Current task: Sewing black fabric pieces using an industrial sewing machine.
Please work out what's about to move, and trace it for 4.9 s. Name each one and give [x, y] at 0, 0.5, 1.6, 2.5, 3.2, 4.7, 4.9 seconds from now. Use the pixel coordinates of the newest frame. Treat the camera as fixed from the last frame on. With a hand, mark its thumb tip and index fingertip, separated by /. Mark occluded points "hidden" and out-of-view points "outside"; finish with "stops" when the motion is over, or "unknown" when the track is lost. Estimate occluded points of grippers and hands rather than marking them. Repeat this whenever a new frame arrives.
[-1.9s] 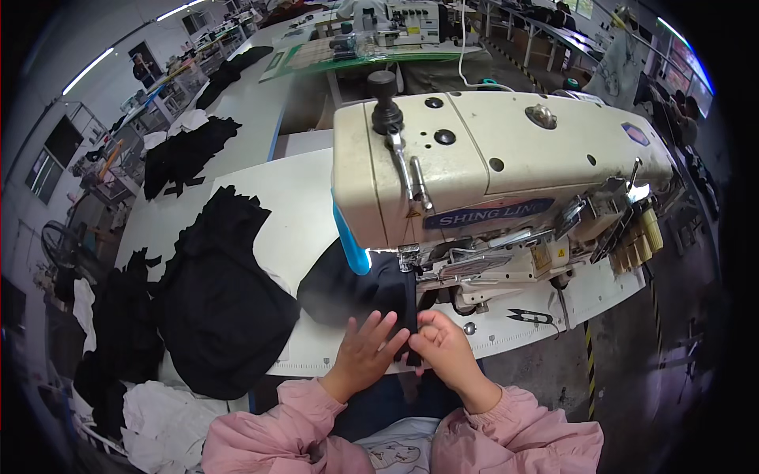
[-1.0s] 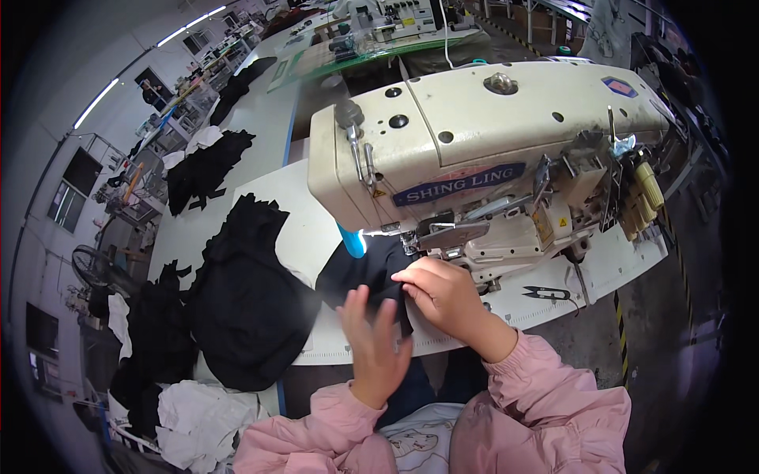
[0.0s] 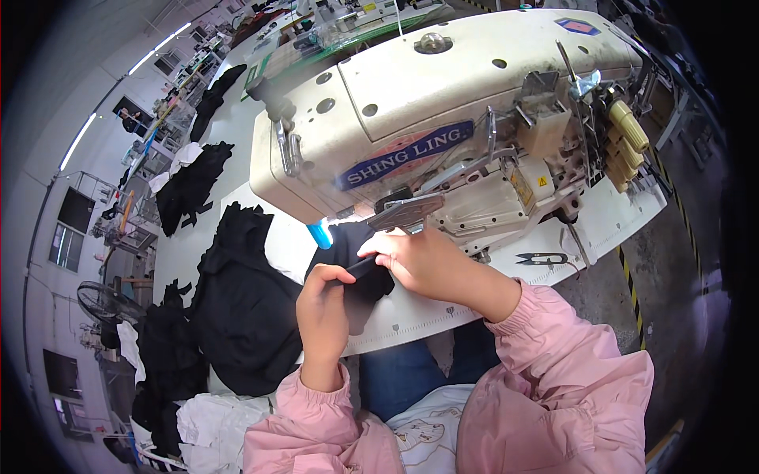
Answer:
left hand: [347, 281]/[350, 279] [378, 294]/[363, 279] [386, 243]/[381, 231] [392, 272]/[404, 257] [394, 273]/[405, 252] [387, 267]/[402, 248] [391, 274]/[401, 256]
right hand: [377, 260]/[366, 250] [393, 278]/[386, 273] [403, 232]/[392, 223] [423, 302]/[408, 288] [427, 298]/[410, 284] [421, 269]/[403, 260] [422, 268]/[403, 259]

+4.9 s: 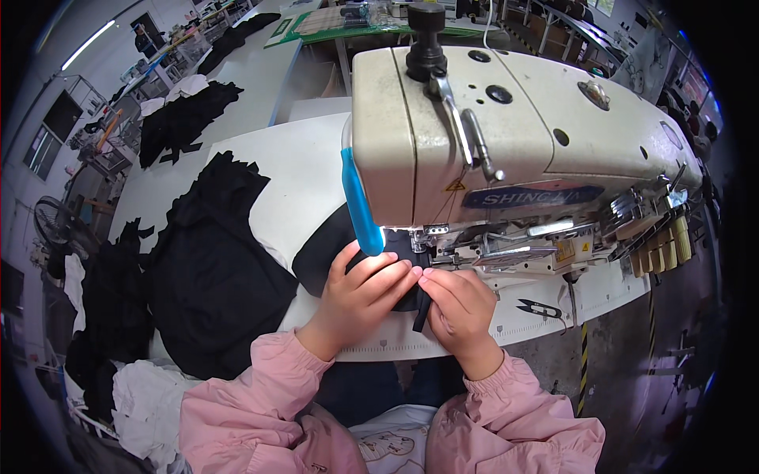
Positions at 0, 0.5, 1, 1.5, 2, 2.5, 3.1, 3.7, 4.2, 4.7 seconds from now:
black fabric piece with binding: [350, 255] [348, 253] [367, 253] [358, 239] [354, 232] [353, 230] [352, 230] [349, 228] stops
left hand: [399, 288]/[417, 272] [396, 284]/[415, 265] [355, 268]/[362, 224] [365, 300]/[387, 284] [418, 286]/[421, 287] [406, 287]/[419, 270] [408, 285]/[426, 270] [406, 277]/[424, 261] [408, 282]/[426, 268] [403, 278]/[415, 271]
right hand: [435, 291]/[423, 278] [436, 287]/[423, 274] [435, 280]/[419, 268] [431, 294]/[422, 283] [430, 305]/[427, 293] [426, 312]/[422, 306] [426, 313]/[421, 302] [433, 302]/[425, 295] [430, 301]/[424, 288] [432, 294]/[424, 285]

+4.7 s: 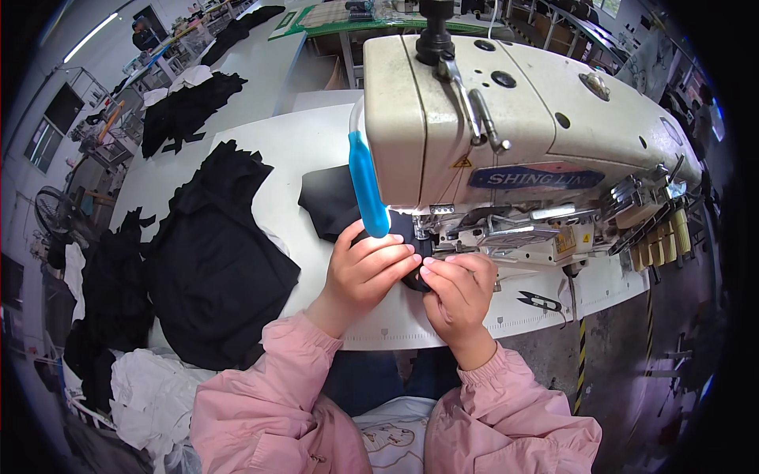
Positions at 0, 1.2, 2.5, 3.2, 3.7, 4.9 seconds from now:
black fabric piece with binding: [350, 211] [346, 207] [338, 202] [358, 199] [364, 187] [364, 187]
black fabric piece with folded band: [221, 264] [221, 264] [221, 264] [221, 264] [208, 267] [391, 362]
left hand: [405, 266]/[418, 258] [397, 250]/[411, 250] [382, 245]/[406, 228] [365, 232]/[331, 187] [270, 237]/[246, 231] [329, 361]/[326, 348]
right hand: [434, 282]/[426, 272] [432, 272]/[425, 268] [427, 262]/[424, 249] [431, 326]/[422, 316] [417, 324]/[413, 318] [460, 378]/[456, 368]

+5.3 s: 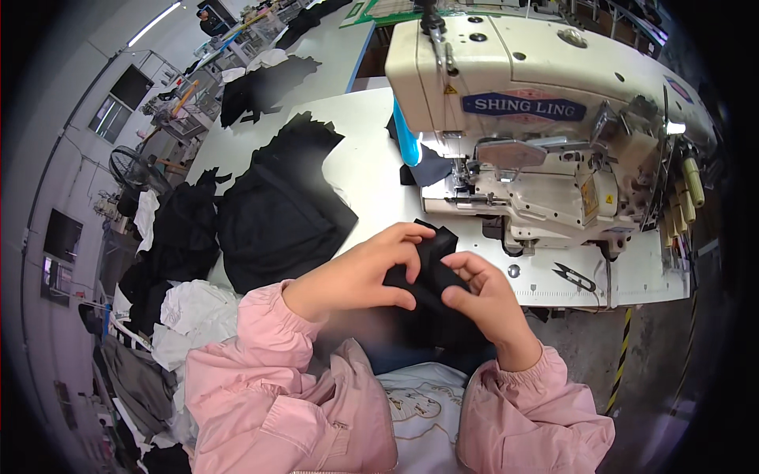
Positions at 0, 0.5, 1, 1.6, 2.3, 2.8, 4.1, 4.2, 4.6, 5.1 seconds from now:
black fabric piece with folded band: [433, 296] [447, 289] [448, 285] [458, 276] [456, 274] [451, 277] [452, 274] [451, 276] [452, 275] [438, 271]
left hand: [412, 302]/[408, 280] [456, 250]/[465, 234] [465, 239]/[462, 212] [400, 311]/[405, 289] [405, 283]/[410, 283] [384, 257]/[401, 262] [380, 277]/[372, 278] [372, 265]/[367, 270] [366, 250]/[371, 268] [353, 252]/[368, 259]
right hand: [439, 298]/[434, 267] [471, 274]/[472, 248] [475, 261]/[480, 225] [509, 243]/[520, 218] [535, 222]/[548, 204] [541, 217]/[553, 200] [533, 215]/[549, 199] [533, 214]/[548, 198] [533, 212]/[547, 197] [522, 220]/[536, 204]

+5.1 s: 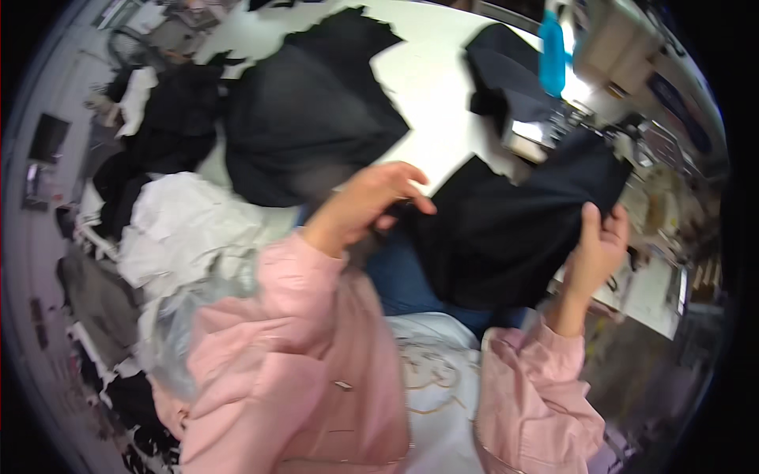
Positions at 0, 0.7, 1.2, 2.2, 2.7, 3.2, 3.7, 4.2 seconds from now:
black fabric piece with folded band: [510, 225] [490, 243] [470, 228] [457, 222] [497, 240] [496, 227] [475, 231] [539, 355]
gray checked garment: [97, 302] [97, 302] [97, 302] [97, 302] [97, 302] [101, 284] hidden hidden
left hand: [422, 171]/[430, 185] [445, 235]/[454, 214] [407, 223]/[423, 197] unknown
right hand: [595, 207]/[609, 198] [547, 208]/[559, 189] [521, 182]/[530, 164] [462, 188]/[471, 167] [517, 196]/[531, 174] [496, 185]/[506, 171] [507, 196]/[519, 169] [339, 465]/[373, 165]

